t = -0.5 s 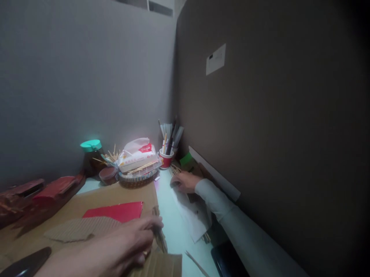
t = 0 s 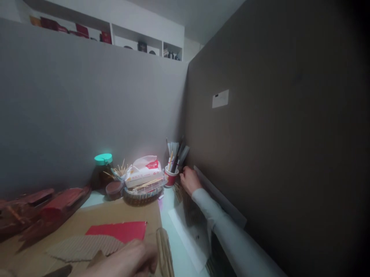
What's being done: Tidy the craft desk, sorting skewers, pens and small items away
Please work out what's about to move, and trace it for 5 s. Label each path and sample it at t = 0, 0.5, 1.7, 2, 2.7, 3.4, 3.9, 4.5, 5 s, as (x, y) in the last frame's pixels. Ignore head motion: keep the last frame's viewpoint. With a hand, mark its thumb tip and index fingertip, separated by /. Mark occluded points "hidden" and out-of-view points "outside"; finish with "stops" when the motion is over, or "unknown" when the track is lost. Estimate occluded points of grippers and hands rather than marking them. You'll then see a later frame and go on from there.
red paper cup of pens and brushes: (171, 176) (171, 175) (161, 194) (137, 218) (127, 230) (122, 235) (125, 229) (128, 232) (130, 233)
right hand: (175, 176)/(177, 173) (169, 166)/(172, 165) (157, 188)/(164, 174) (129, 228)/(140, 193) (116, 244)/(128, 199) (105, 255)/(121, 197) (169, 169)/(171, 166) (173, 159)/(178, 158) (174, 158)/(177, 158)

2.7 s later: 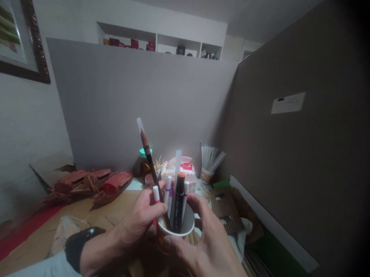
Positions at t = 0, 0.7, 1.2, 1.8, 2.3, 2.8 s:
red paper cup of pens and brushes: (175, 223) (169, 226) (167, 221) (170, 224) stops
left hand: (172, 204)/(176, 182) (182, 200)/(177, 195) (179, 192)/(176, 194) (183, 200)/(178, 203) stops
right hand: (169, 234)/(177, 194) (158, 239)/(171, 191) (205, 173)/(206, 170) (205, 163)/(210, 163) (206, 163)/(209, 163) (214, 156)/(213, 156)

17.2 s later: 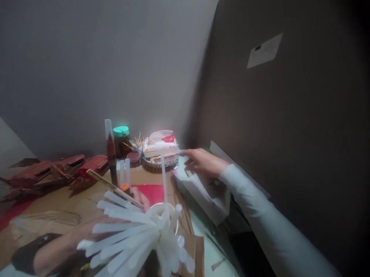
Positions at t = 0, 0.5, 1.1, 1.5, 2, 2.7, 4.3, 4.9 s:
red paper cup of pens and brushes: hidden (127, 235) (132, 221) (136, 218) (140, 212) (139, 211) (162, 179) (190, 149)
paper cup of white glue sticks: (155, 235) (156, 215) (190, 160) (196, 135) (192, 138) (192, 137) (197, 130) (197, 130)
red-handled scissors: hidden (129, 241) (138, 215) (137, 217) (141, 215) (141, 216) (170, 164) (193, 140)
white and yellow glue tube: hidden (108, 244) (121, 220) (119, 220) (117, 221) (117, 221) (164, 165) (188, 139)
right hand: (187, 169)/(180, 159) (140, 244)/(137, 208) (180, 167)/(179, 162) (189, 134)/(190, 134) (188, 137)/(190, 136) (188, 142)/(191, 140) (156, 181)/(161, 160) (187, 142)/(190, 140)

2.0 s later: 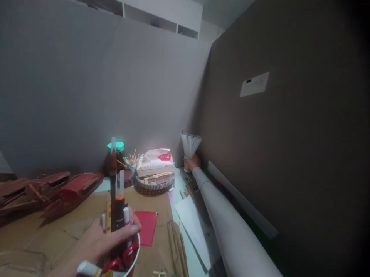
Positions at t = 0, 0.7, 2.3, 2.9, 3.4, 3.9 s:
red paper cup of pens and brushes: (123, 254) (122, 252) (155, 207) (186, 168) (183, 166) (180, 161)
paper cup of white glue sticks: (189, 155) (189, 155) (194, 148) stops
red-handled scissors: (123, 259) (124, 260) (165, 188) (190, 159) (185, 161) hidden
white and yellow glue tube: (90, 269) (90, 269) (157, 190) (184, 158) hidden hidden
left hand: (140, 221)/(133, 227) (141, 223)/(133, 228) (164, 172)/(162, 174) (165, 179)/(163, 174) unknown
right hand: (185, 155)/(187, 154) (184, 160)/(188, 158) (147, 210)/(154, 183) (184, 161)/(187, 159) (179, 164)/(183, 162) (177, 164)/(179, 162)

